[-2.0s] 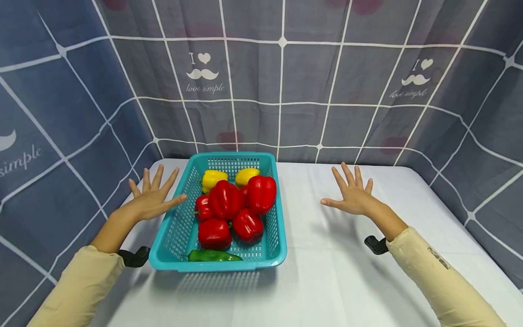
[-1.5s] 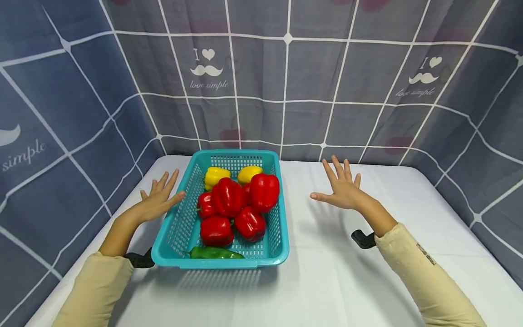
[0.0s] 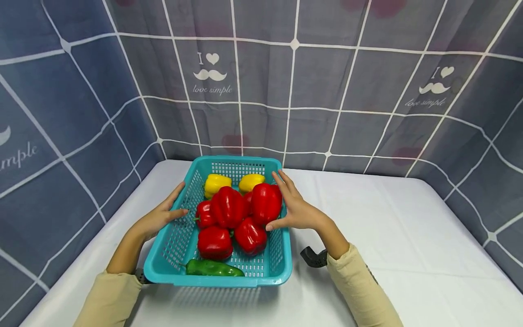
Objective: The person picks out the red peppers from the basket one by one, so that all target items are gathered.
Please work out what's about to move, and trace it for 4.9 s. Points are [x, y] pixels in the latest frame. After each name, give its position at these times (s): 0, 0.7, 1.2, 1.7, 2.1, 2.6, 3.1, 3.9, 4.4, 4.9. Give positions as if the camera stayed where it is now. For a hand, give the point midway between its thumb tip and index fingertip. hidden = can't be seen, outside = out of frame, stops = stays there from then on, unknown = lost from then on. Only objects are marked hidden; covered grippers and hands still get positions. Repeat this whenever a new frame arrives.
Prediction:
red bell pepper: [266, 203] [266, 203] [266, 201] [268, 196] [273, 189] [282, 183] [293, 181] [301, 179] [304, 181] [305, 187]
right hand: [267, 199] [264, 201] [264, 200] [265, 195] [269, 191] [278, 185] [290, 181] [298, 180] [300, 181] [300, 187]

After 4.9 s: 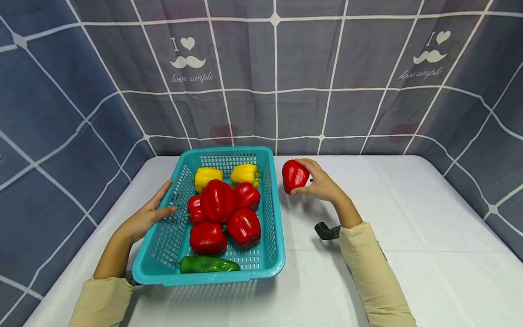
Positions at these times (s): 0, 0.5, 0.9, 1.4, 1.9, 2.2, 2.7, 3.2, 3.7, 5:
red bell pepper: [295, 176] [293, 181] [293, 184] [293, 184] [294, 186] [287, 189] stops
right hand: [292, 176] [290, 181] [290, 184] [292, 185] [293, 185] [294, 183] [289, 180] [280, 177] [266, 175] [212, 178]

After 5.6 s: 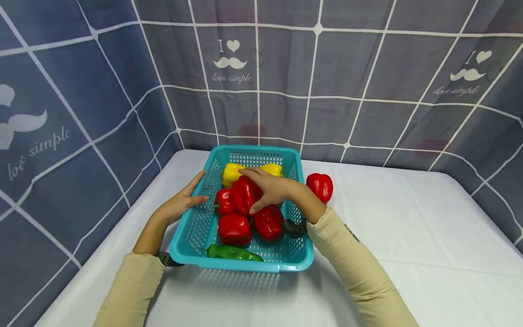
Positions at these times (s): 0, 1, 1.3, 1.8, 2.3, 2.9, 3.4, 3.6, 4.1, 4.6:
red bell pepper: [246, 194] [254, 181] [266, 175] [297, 170] [334, 174] [350, 178] [352, 187] stops
right hand: [242, 191] [252, 179] [264, 172] [299, 168] [337, 174] [353, 178] [356, 187] [355, 190] [356, 195] unknown

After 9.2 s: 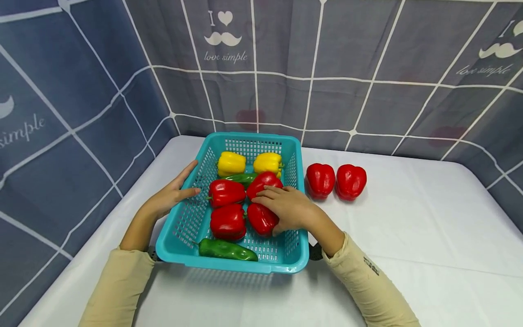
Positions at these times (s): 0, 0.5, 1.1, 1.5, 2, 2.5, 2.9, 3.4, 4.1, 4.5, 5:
red bell pepper: [262, 218] [262, 217] [264, 211] [272, 199] [296, 192] [327, 186] [348, 185] [372, 175] [395, 177] [396, 179] [396, 183]
right hand: [260, 220] [260, 219] [263, 212] [273, 204] [297, 194] [328, 186] [349, 185] [376, 176] [397, 177] [398, 178] [397, 182]

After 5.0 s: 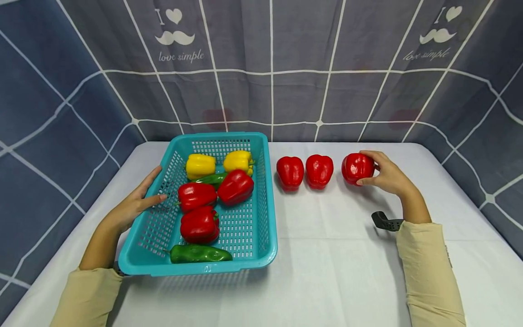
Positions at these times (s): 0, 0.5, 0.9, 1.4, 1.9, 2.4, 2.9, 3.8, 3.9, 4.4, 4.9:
red bell pepper: [358, 169] [358, 172] [356, 173] [353, 174] [351, 173] [347, 174] stops
red bell pepper: [235, 187] [235, 187] [235, 187] [235, 187] [235, 187] [235, 187] [235, 187] [235, 187] [235, 187] [230, 187] [226, 193]
right hand: [360, 168] [359, 171] [358, 172] [354, 171] [352, 170] [354, 169] [341, 160] [243, 174] [237, 179] [224, 191] [218, 197]

